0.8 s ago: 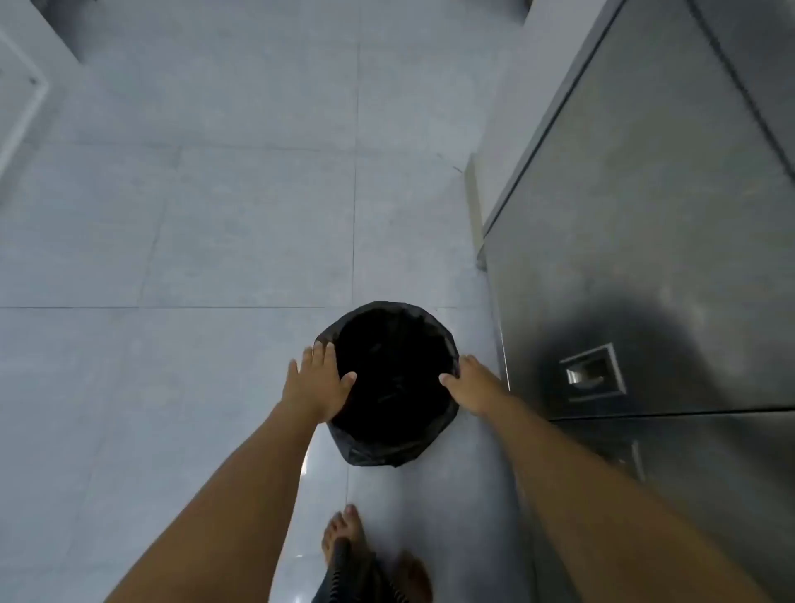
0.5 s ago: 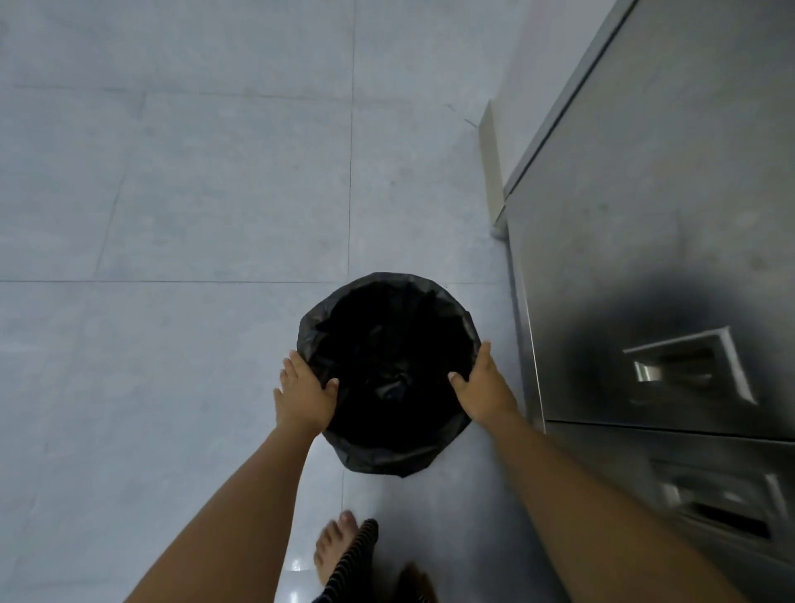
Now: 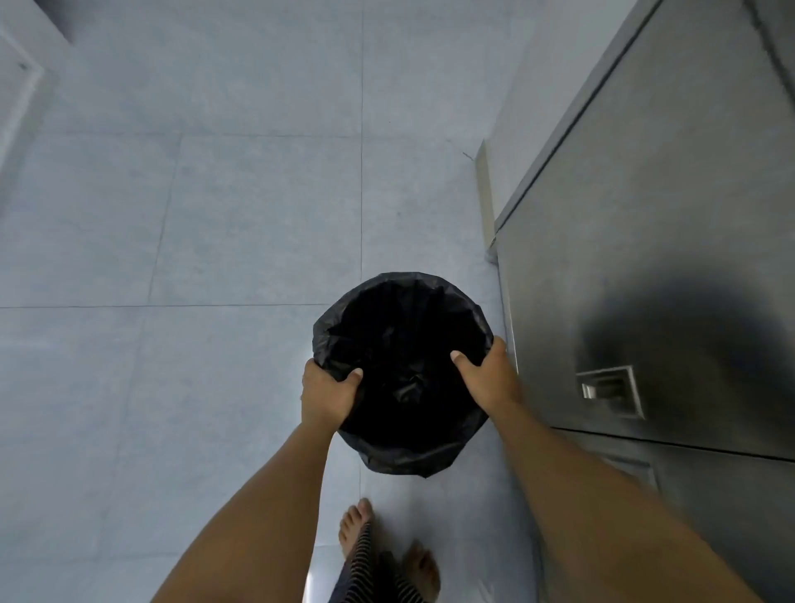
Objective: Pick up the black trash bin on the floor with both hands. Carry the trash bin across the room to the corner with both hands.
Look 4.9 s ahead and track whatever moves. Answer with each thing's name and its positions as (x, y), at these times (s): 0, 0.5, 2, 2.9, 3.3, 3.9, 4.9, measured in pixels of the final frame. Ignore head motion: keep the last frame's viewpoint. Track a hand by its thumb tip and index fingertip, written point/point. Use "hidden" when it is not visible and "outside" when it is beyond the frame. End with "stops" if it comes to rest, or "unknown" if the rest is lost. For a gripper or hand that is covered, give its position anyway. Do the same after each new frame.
black trash bin with bag liner: (404, 373) (376, 236) outside outside outside outside outside
left hand: (364, 367)/(331, 362) (285, 197)/(232, 212) outside outside outside outside outside
right hand: (451, 350)/(480, 341) (483, 185)/(527, 195) outside outside outside outside outside

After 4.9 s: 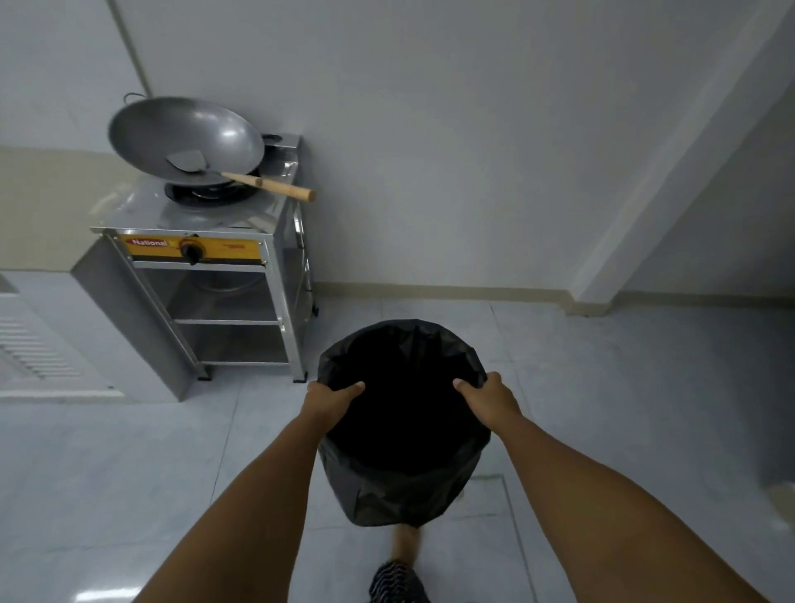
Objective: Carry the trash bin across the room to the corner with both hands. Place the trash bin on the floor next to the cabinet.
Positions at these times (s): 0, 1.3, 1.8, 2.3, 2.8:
black trash bin with bag liner: (404, 413) (362, 319) (361, 331) (361, 320) (361, 292)
left hand: (366, 381)/(336, 381) (342, 310)/(329, 322) (335, 330)/(325, 333) (340, 324)/(326, 320) (340, 294)/(329, 289)
right hand: (453, 377)/(479, 381) (382, 308)/(398, 308) (385, 324)/(396, 321) (383, 323)/(398, 315) (384, 294)/(396, 286)

